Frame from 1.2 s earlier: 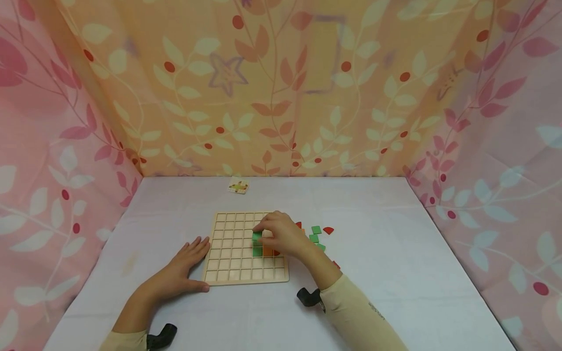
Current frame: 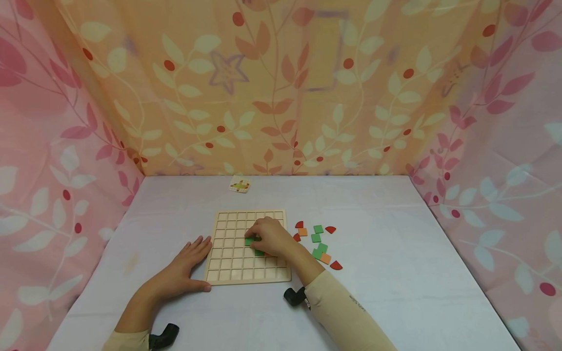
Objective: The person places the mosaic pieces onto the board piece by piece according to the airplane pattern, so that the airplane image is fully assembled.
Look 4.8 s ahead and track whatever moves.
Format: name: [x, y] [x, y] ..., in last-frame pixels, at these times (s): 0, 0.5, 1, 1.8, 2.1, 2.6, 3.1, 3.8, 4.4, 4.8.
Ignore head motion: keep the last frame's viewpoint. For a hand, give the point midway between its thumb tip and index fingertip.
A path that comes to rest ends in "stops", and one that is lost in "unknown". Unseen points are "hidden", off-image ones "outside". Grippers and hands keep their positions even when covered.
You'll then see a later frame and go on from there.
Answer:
green square mosaic tile: [322, 248] [322, 248] [322, 248] [322, 248] [322, 248] [322, 248] [322, 249] [323, 248] [323, 245] [323, 234]
right hand: [246, 243] [245, 243] [265, 230] [314, 237] [320, 238] [323, 244] [322, 251] [322, 252] [323, 248] [322, 238]

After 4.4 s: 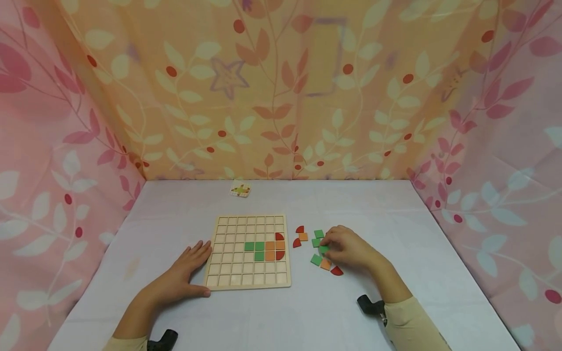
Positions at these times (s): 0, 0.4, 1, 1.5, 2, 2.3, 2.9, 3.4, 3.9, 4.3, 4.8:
green square mosaic tile: [323, 250] [323, 238] [304, 235] [283, 232] [261, 240] [252, 246] [248, 253] stops
right hand: [323, 252] [322, 243] [303, 238] [281, 235] [257, 244] [248, 248] [244, 256] stops

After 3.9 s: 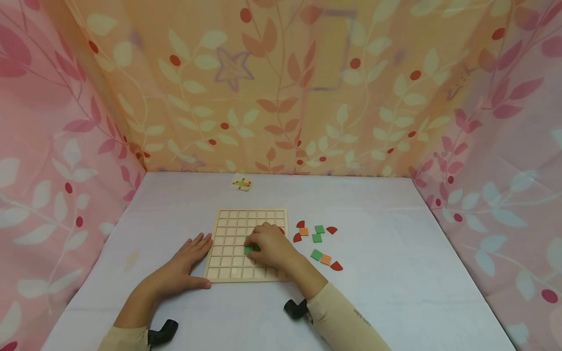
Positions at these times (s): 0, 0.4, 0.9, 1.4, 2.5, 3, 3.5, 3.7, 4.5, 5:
right hand: [244, 253] [244, 253] [245, 254] [263, 248] [309, 246] [310, 260] stops

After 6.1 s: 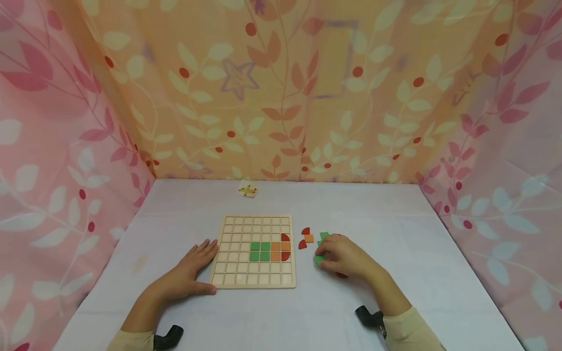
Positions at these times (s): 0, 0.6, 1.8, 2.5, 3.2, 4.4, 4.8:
green square mosaic tile: [320, 258] [305, 242] [254, 237] [245, 242] stops
right hand: [317, 263] [302, 247] [249, 238] [239, 244] [240, 248] [241, 241] [258, 234]

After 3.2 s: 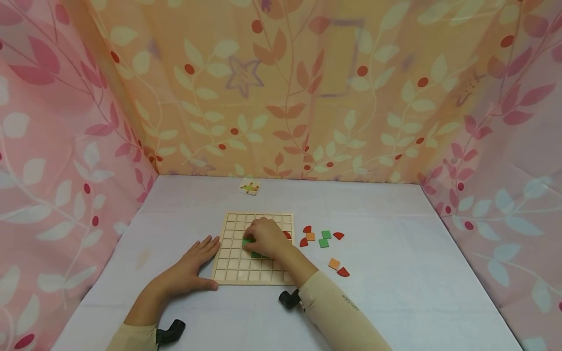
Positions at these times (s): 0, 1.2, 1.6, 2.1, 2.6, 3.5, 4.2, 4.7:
right hand: [242, 246] [244, 238] [261, 231] [296, 232] [312, 235] [320, 242] [321, 245] [322, 247]

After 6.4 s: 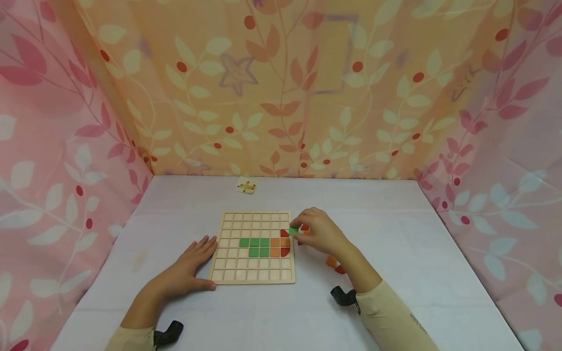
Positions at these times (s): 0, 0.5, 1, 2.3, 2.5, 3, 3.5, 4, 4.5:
green square mosaic tile: [293, 231] [274, 233] [253, 239] [242, 250] stops
right hand: [291, 234] [269, 235] [249, 241] [238, 255] [237, 255] [237, 256] [237, 254] [244, 245] [282, 231]

